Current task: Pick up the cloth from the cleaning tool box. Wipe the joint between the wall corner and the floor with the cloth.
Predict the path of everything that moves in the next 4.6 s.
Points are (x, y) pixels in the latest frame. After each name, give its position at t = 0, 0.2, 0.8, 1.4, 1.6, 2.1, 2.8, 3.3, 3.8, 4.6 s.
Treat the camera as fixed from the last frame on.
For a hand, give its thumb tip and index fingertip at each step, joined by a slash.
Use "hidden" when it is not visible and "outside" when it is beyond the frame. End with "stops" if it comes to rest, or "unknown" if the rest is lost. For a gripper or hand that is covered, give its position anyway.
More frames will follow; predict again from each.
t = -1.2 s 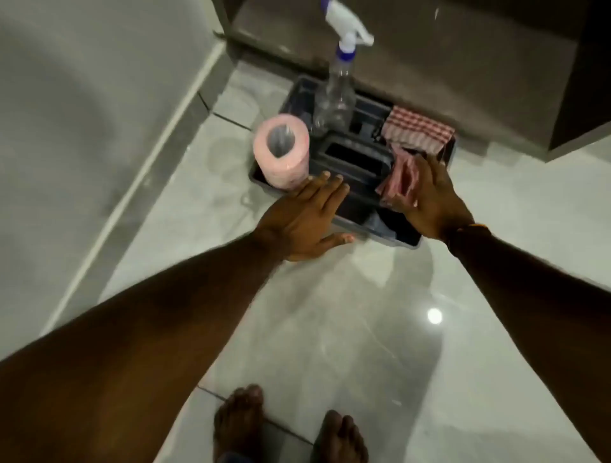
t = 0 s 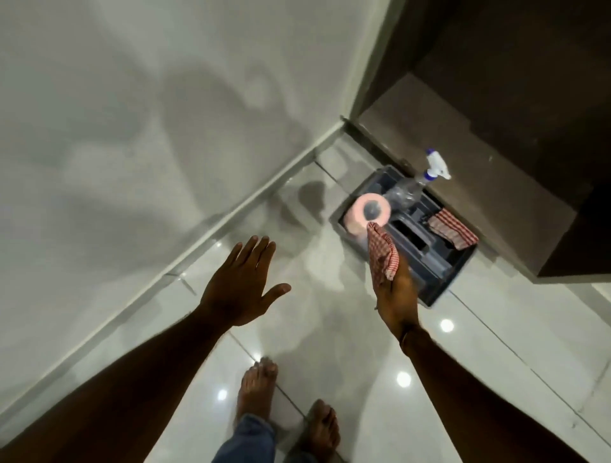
red and white checkered cloth: (383, 252) (328, 244) (282, 240) (328, 176) (289, 202) (274, 219) (226, 254) (275, 219) (317, 185) (275, 215)
left hand: (287, 282)/(269, 243) (242, 292)/(222, 257) (247, 304)/(229, 281) (247, 309)/(229, 282) (247, 307)/(229, 282) (237, 310)/(223, 284) (232, 313)/(216, 288) (232, 306)/(214, 280) (234, 300)/(215, 275) (231, 299)/(214, 275)
right hand: (378, 271)/(384, 248) (326, 264)/(330, 250) (276, 265)/(268, 245) (307, 181)/(320, 167) (274, 219)/(275, 204) (256, 233)/(257, 217) (210, 277)/(209, 259) (260, 235)/(260, 218) (298, 192)/(306, 178) (260, 233)/(263, 219)

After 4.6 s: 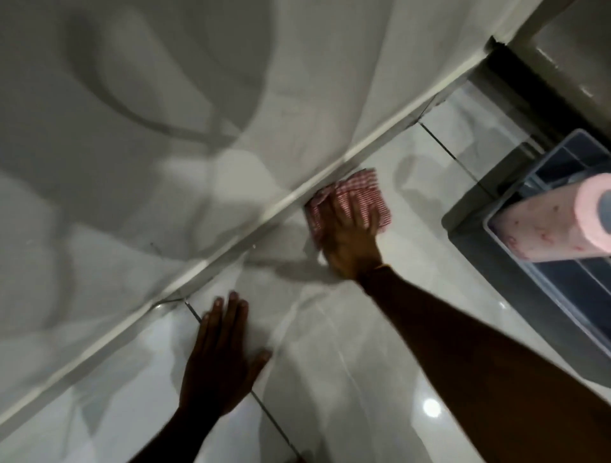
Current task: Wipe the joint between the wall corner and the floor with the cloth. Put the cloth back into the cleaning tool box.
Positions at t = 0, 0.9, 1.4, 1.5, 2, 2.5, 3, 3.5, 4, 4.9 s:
red and white checkered cloth: (347, 206) (340, 212) (429, 152) (431, 151) (286, 251) (293, 241) (434, 148) (293, 245) (295, 315) outside
left hand: (266, 349)/(238, 303) (261, 355)/(218, 306) (257, 355)/(215, 306) (259, 355)/(215, 307) (259, 357)/(217, 306) (259, 357)/(218, 306) (261, 351)/(217, 309) (259, 357)/(216, 304) (286, 423)/(237, 346) (588, 387)/(578, 316)
right hand: (322, 237)/(324, 212) (315, 238)/(316, 213) (384, 150)/(405, 136) (389, 145)/(410, 134) (259, 292)/(252, 262) (274, 279)/(267, 255) (395, 147)/(416, 130) (258, 285)/(258, 252) (326, 351)/(286, 321) outside

